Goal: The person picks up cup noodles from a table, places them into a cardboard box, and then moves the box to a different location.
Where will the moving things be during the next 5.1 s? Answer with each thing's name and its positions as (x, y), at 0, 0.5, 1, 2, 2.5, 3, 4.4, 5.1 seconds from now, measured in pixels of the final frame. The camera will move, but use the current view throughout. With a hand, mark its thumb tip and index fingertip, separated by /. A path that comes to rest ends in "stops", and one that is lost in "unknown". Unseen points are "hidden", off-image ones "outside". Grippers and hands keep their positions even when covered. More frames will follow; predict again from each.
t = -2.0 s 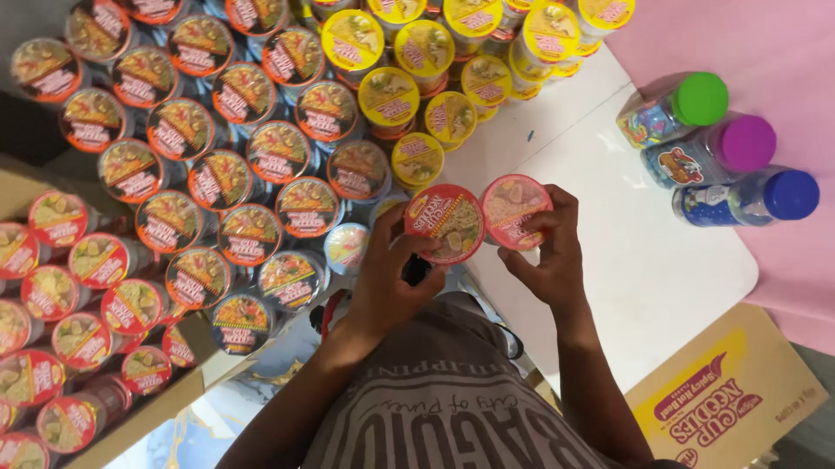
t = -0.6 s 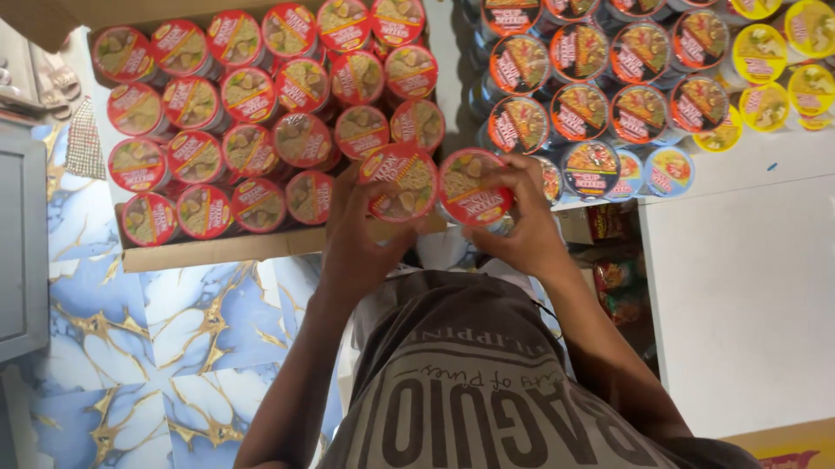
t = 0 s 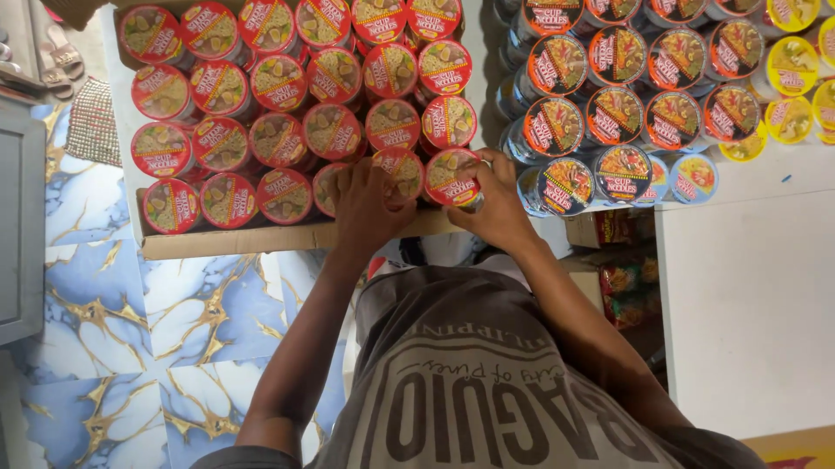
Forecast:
red-lidded noodle cup: (395, 176) (399, 178) (400, 177) (402, 168) (402, 167) (403, 165) (415, 131) (415, 131)
red-lidded noodle cup: (454, 177) (454, 171) (449, 172) (449, 165) (450, 162) (451, 161) (470, 129) (470, 129)
left hand: (411, 204)/(387, 179) (410, 207)/(388, 183) (411, 204)/(389, 166) (414, 197)/(403, 155) (412, 197)/(402, 155) (414, 195)/(403, 155) (349, 257)/(328, 240) (258, 199)/(236, 157)
right hand: (450, 211)/(462, 177) (448, 204)/(469, 182) (442, 201)/(457, 179) (438, 192)/(445, 159) (436, 189)/(444, 157) (433, 190)/(447, 155) (440, 228)/(442, 202) (372, 168)/(381, 138)

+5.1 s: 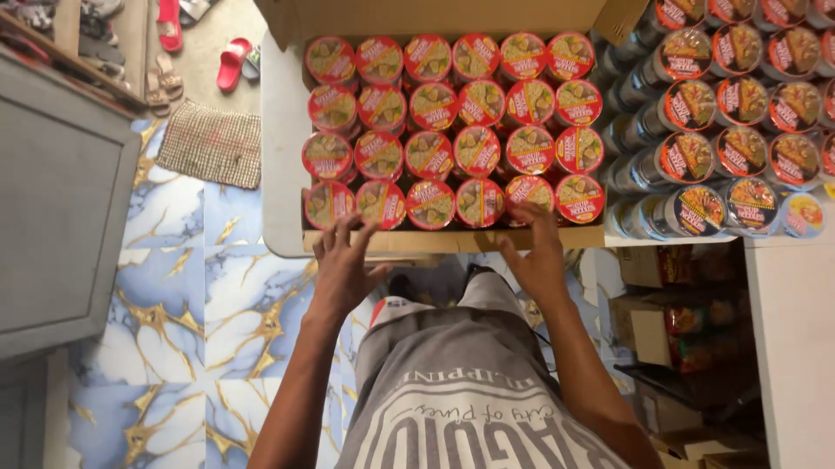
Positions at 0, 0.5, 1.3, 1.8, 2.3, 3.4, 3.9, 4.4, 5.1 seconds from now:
Bulalo Cup Noodles cardboard box: (451, 130) (448, 127) (438, 96) (438, 96) (433, 92) (439, 99) (450, 113) (457, 141) (450, 142)
left hand: (386, 262)/(373, 222) (368, 227)/(362, 206) (288, 90)/(270, 84) outside unknown
right hand: (503, 238)/(517, 211) (507, 226)/(516, 202) (617, 53)/(636, 27) outside outside (647, 22)/outside (627, 133)/(633, 116) (604, 220)/(607, 215) (611, 229)/(608, 225)

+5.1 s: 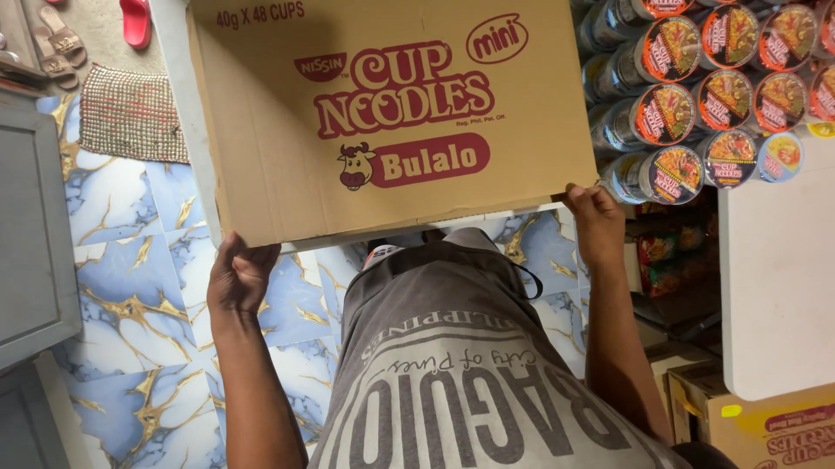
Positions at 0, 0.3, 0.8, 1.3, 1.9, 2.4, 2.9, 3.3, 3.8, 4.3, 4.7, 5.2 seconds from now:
Bulalo Cup Noodles cardboard box: (398, 111) (394, 110) (397, 110) (399, 121) (394, 136) (400, 191) (393, 197) (391, 197) (387, 224) (414, 310) (495, 379) (601, 459)
left hand: (224, 236)/(248, 223) (250, 234)/(242, 248) (267, 198)/(252, 187) (256, 175)/(266, 187) (242, 196)/(261, 199) (244, 248)/(262, 247) (223, 225)/(251, 226) (193, 221)/(240, 224) (208, 236)/(244, 226) (244, 315)/(273, 297) (332, 347)/(356, 331) (520, 347)/(517, 348)
right hand: (573, 191)/(570, 186) (568, 188)/(577, 200) (538, 137)/(576, 109) (553, 129)/(536, 135) (548, 161)/(529, 161) (549, 222)/(540, 211) (564, 205)/(535, 202) (569, 207)/(536, 198) (554, 247)/(526, 236) (568, 345)/(540, 321) (628, 456)/(596, 415) outside

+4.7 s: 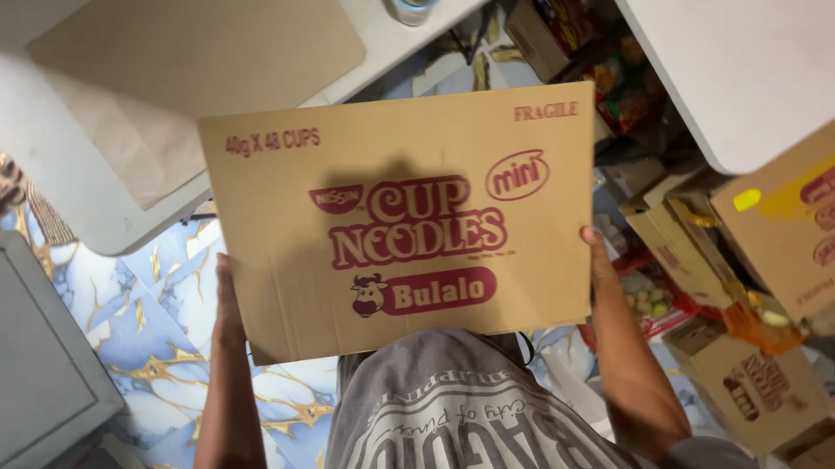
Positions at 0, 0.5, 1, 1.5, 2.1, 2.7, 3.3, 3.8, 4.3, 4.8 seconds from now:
Bulalo Cup Noodles cardboard box: (410, 224) (577, 247) (594, 195) (547, 169) (505, 167) (501, 157) (449, 90) (485, 91) stops
left hand: (218, 258)/(261, 247) (408, 176)/(428, 190) (453, 144)/(462, 163) (434, 138)/(435, 151) (408, 136)/(411, 149) (396, 151)/(395, 135) (378, 151)/(365, 128) (409, 200)/(394, 184) (394, 241)/(372, 237) (329, 233)/(311, 246)
right hand: (583, 233)/(553, 222) (682, 348)/(652, 320) (630, 316)/(606, 310) (567, 263)/(549, 262) (514, 267)/(500, 264) (497, 260)/(489, 261) (415, 172)/(412, 167) (417, 222)/(410, 224) (447, 239)/(442, 238) (407, 213)/(409, 208)

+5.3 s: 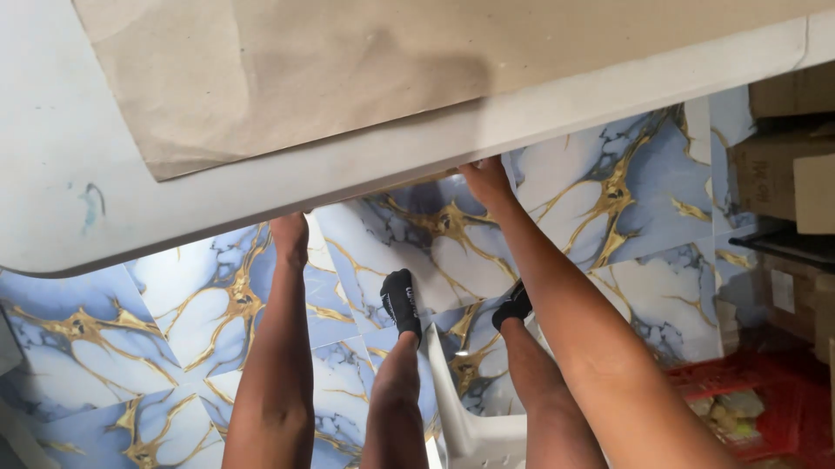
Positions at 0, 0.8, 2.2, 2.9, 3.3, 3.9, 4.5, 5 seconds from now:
Creamy Seafood Cup Noodles cardboard box: (385, 191) (543, 455) hidden hidden hidden (200, 153) (200, 113) hidden
left hand: (297, 203)/(293, 196) (346, 332)/(343, 322) unknown
right hand: (455, 160)/(465, 142) (579, 363)/(592, 342) outside unknown

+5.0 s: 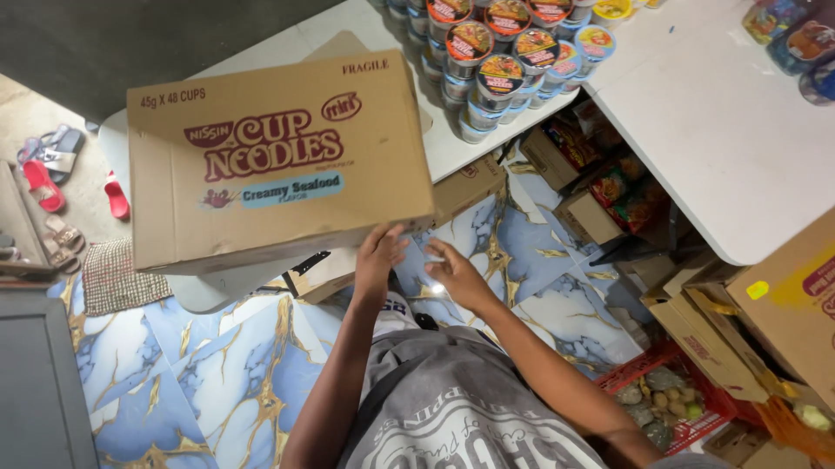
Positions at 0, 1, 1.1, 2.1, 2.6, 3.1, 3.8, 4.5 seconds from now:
Creamy Seafood Cup Noodles cardboard box: (277, 159) (275, 106) (281, 111) (284, 123) (282, 114) (285, 104) (274, 104) (277, 106)
left hand: (385, 236)/(389, 227) (202, 240)/(204, 247) (203, 240)/(205, 248) (195, 253)/(197, 269) (185, 243)/(189, 257) (163, 229)/(164, 242) (132, 230)/(127, 240) (151, 233)/(138, 253)
right hand: (427, 269)/(431, 242) (430, 116)/(451, 93) (433, 116)/(453, 92) (449, 135)/(459, 110) (452, 136)/(462, 109) (458, 114)/(468, 91) (452, 94)/(460, 82) (448, 101)/(448, 92)

